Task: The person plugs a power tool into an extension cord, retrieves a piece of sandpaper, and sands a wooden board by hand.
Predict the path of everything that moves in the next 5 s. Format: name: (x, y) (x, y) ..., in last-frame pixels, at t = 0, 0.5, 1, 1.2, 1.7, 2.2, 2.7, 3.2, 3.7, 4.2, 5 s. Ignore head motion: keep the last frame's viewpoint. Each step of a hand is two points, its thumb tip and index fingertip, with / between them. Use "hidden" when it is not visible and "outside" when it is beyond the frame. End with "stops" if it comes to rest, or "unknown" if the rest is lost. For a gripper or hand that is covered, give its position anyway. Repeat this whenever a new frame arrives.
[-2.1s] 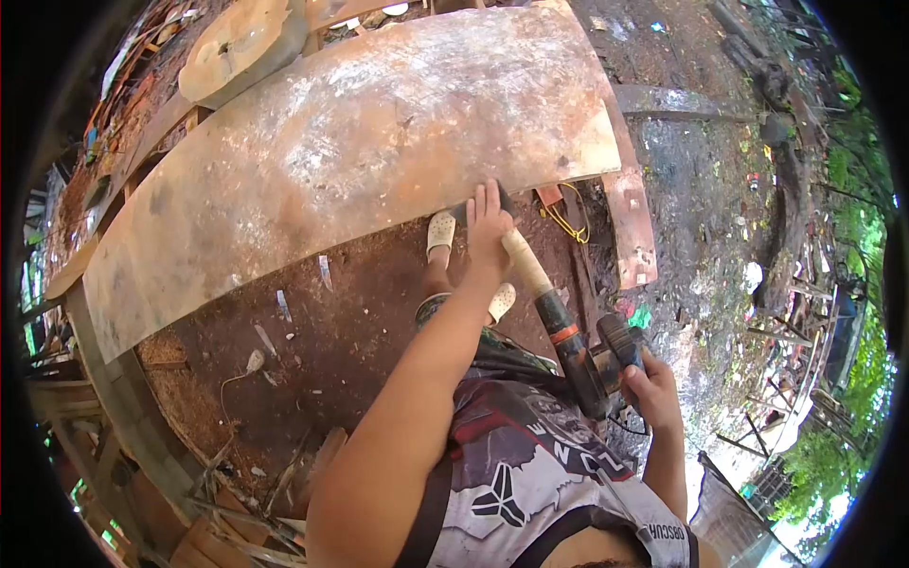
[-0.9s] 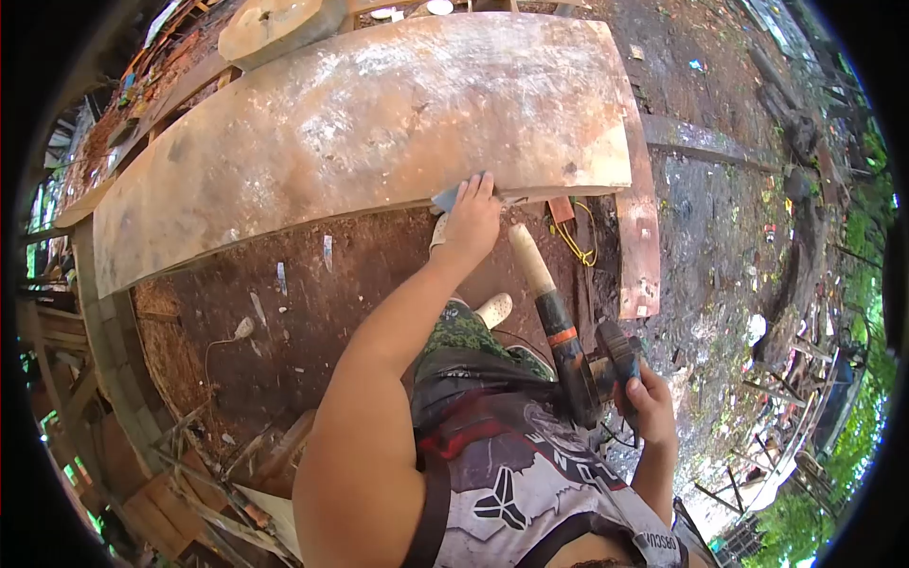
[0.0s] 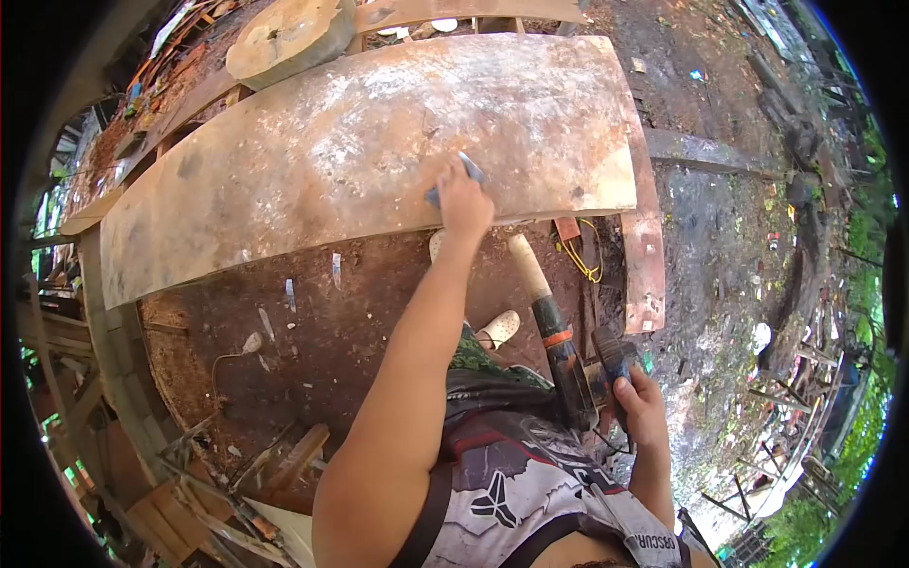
flat metal scraper: (453, 179) (486, 162) (382, 110) (421, 156) (341, 106) (335, 66) (432, 90) (417, 48) (353, 77) (331, 254) (305, 245)
black and orange electric blower: (577, 371) (577, 330) (578, 282) (605, 269) (551, 201) (539, 173) (563, 178) (565, 208) (538, 314) (491, 420) (410, 415)
left hand: (485, 187)/(472, 178) (521, 159)/(511, 157) (415, 110)/(408, 106) (448, 151)/(437, 145) (366, 103)/(357, 98) (350, 74)/(351, 67) (439, 87)/(439, 72) (445, 56)/(444, 46) (378, 66)/(374, 62) (363, 264)/(363, 257) (307, 236)/(304, 220)
right hand: (619, 375)/(608, 381) (626, 340)/(616, 347) (637, 268)/(627, 287) (652, 259)/(644, 272) (603, 188)/(602, 201) (584, 152)/(592, 181) (609, 163)/(613, 194) (623, 199)/(617, 229) (598, 348)/(594, 339) (540, 440)/(530, 433) (430, 441)/(451, 431)

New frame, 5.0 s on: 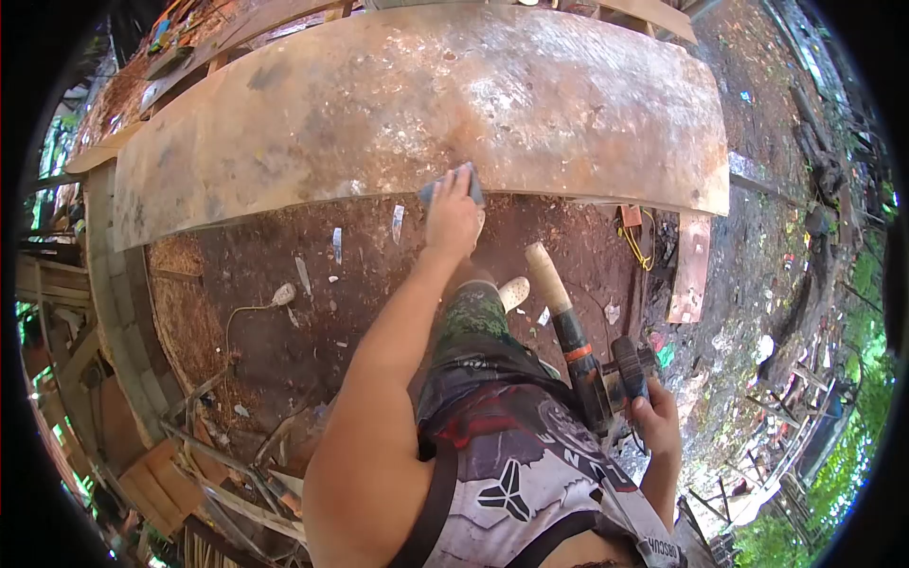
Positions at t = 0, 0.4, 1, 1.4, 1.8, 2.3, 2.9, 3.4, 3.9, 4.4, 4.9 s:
flat metal scraper: (449, 187) (389, 145) (360, 169) (330, 160) (279, 167) (254, 156) (338, 140) (285, 90) (357, 193) (343, 147) (345, 50)
black and orange electric blower: (596, 376) (568, 377) (560, 355) (556, 348) (528, 339) (484, 293) (473, 233) (448, 271) (400, 347) (342, 337) (335, 322)
left hand: (456, 178)/(451, 159) (417, 156)/(414, 144) (379, 168)/(368, 148) (341, 161)/(339, 143) (305, 164)/(303, 158) (270, 159)/(269, 149) (349, 131)/(344, 109) (299, 88)/(291, 72) (365, 209)/(372, 194) (355, 132)/(364, 106) (357, 63)/(364, 45)
right hand: (638, 397)/(626, 390) (604, 399)/(606, 380) (600, 367)/(602, 356) (600, 358)/(598, 354) (570, 348)/(580, 345) (529, 301)/(542, 284) (512, 225)/(524, 245) (477, 293)/(500, 290) (420, 379)/(431, 373) (357, 375)/(372, 372) (339, 362)/(357, 363)

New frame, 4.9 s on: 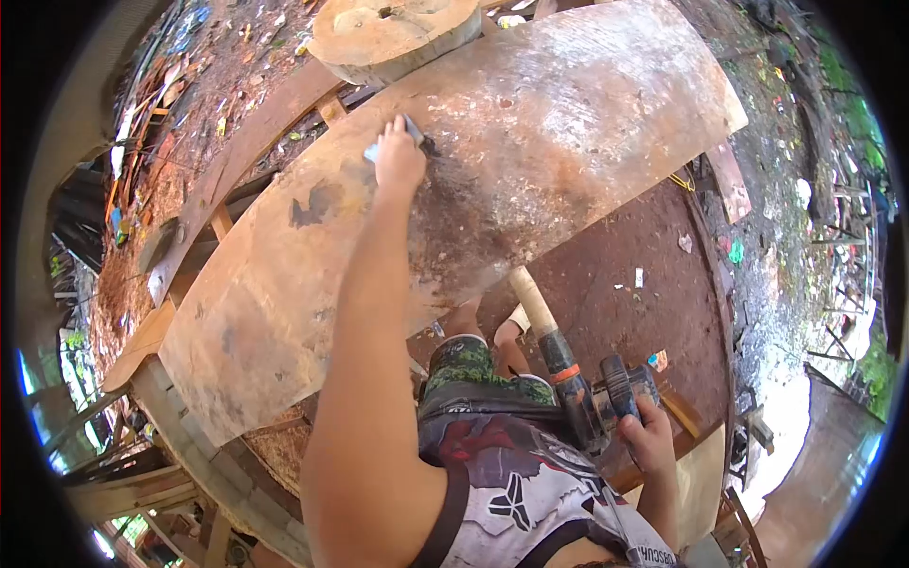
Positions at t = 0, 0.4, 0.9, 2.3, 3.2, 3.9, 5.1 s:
flat metal scraper: (393, 141) (369, 131) (404, 150) (287, 201) (527, 228) (565, 205) (563, 154)
black and orange electric blower: (585, 395) (570, 389) (558, 376) (540, 384) (552, 460) (541, 455) (615, 401)
left hand: (418, 149)/(409, 127) (392, 138)/(387, 118) (411, 138)/(401, 116) (303, 193)/(300, 181) (529, 260)/(536, 241) (565, 239)/(577, 219) (567, 181)/(572, 149)
right hand: (623, 420)/(618, 411) (610, 411)/(604, 404) (597, 397)/(594, 393) (576, 405)/(578, 390) (576, 485)/(571, 472) (565, 481)/(555, 475) (643, 420)/(632, 422)

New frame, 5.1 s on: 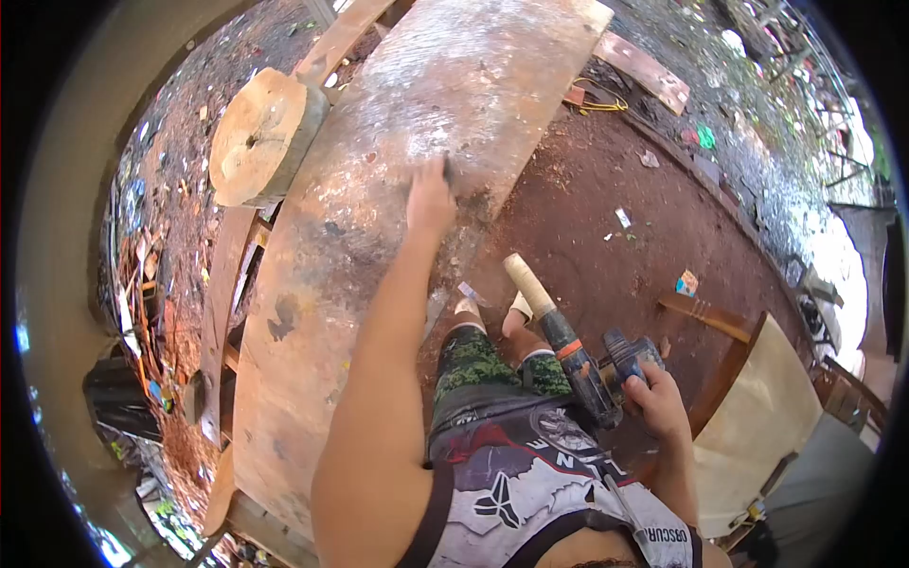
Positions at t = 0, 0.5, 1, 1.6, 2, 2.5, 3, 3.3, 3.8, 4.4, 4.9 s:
flat metal scraper: (432, 170) (416, 127) (385, 169) (365, 156) (381, 190) (229, 226) (249, 167) (249, 166) (419, 260) (385, 241) (361, 214)
black and orange electric blower: (592, 369) (587, 349) (555, 334) (551, 326) (544, 319) (521, 288) (491, 268) (501, 281) (568, 347) (576, 362) (557, 347)
round tree trunk slab: (264, 139) (264, 139) (264, 139) (264, 139) (264, 139) (263, 137) (286, 97) stops
left hand: (449, 190)/(438, 160) (438, 139)/(430, 123) (404, 168)/(392, 145) (380, 143)/(374, 131) (397, 196)/(385, 169) (221, 211)/(225, 208) (254, 150)/(249, 153) (254, 158)/(241, 158) (428, 267)/(421, 252) (407, 239)/(399, 236) (381, 209)/(380, 209)
right hand: (628, 377)/(626, 382) (626, 355)/(624, 356) (594, 340)/(602, 344) (592, 328)/(596, 334) (583, 316)/(585, 324) (552, 285)/(564, 286) (515, 264)/(531, 258) (532, 273)/(552, 280) (608, 346)/(611, 345) (620, 359)/(620, 360) (597, 342)/(604, 349)

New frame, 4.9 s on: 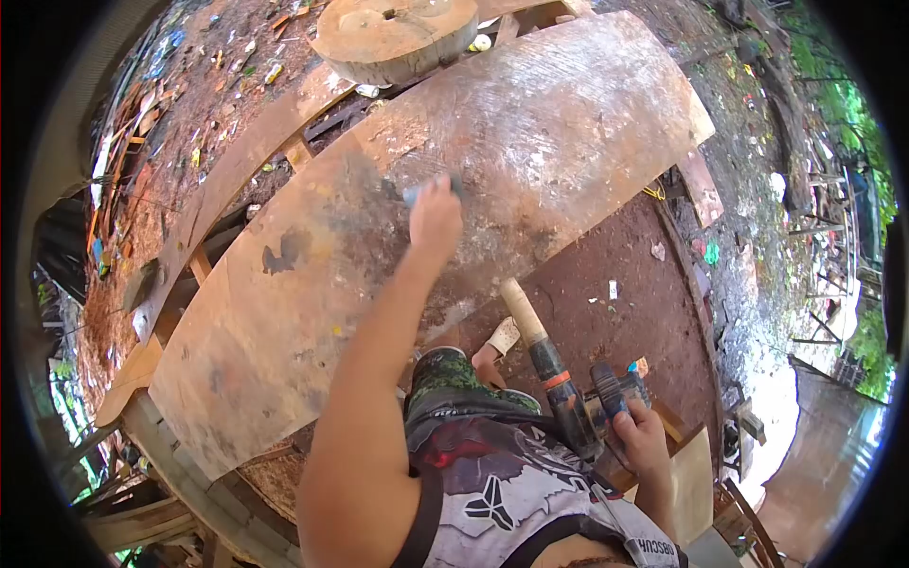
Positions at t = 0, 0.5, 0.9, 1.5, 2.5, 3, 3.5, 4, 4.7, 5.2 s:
flat metal scraper: (430, 192) (403, 104) (422, 108) (376, 146) (471, 241) (415, 317) (470, 304) (454, 257) (466, 237) (402, 258)
black and orange electric blower: (577, 402) (573, 392) (568, 385) (563, 372) (638, 388) (650, 406) (643, 367) (654, 269) (661, 172) (663, 188)
left hand: (454, 198)/(450, 196) (423, 104)/(421, 107) (449, 123)/(444, 119) (392, 148)/(388, 137) (495, 252)/(487, 243) (435, 317)/(421, 308) (487, 304)/(481, 297) (484, 247)/(474, 246) (455, 213)/(431, 217) (392, 226)/(381, 234)
right hand: (616, 411)/(610, 416) (614, 406)/(607, 412) (611, 396)/(602, 402) (609, 384)/(602, 387) (678, 386)/(667, 389) (685, 403)/(676, 400) (684, 347)/(676, 353) (699, 221)/(693, 243) (670, 127)/(675, 137) (685, 146)/(683, 146)

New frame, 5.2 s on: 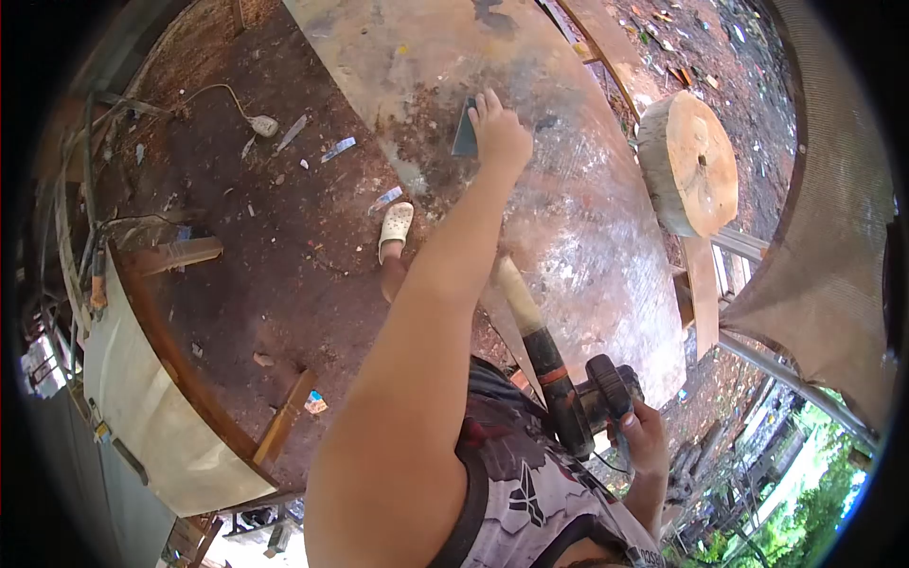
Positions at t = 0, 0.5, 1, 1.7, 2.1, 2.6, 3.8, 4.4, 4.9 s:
flat metal scraper: (476, 126) (471, 127) (403, 163) (345, 47) (365, 45) (355, 9) (357, 17) outside outside
black and orange electric blower: (572, 399) (575, 410) (576, 420) (508, 334) (436, 230) (399, 193) (367, 88) (301, 83) (278, 120)
left hand: (514, 120)/(504, 110) (509, 106)/(495, 94) (440, 161)/(439, 157) (368, 49)/(364, 29) (378, 56)/(382, 38) (372, 7)/(367, 2) (359, 10)/outside outside (457, 10)/(478, 1)

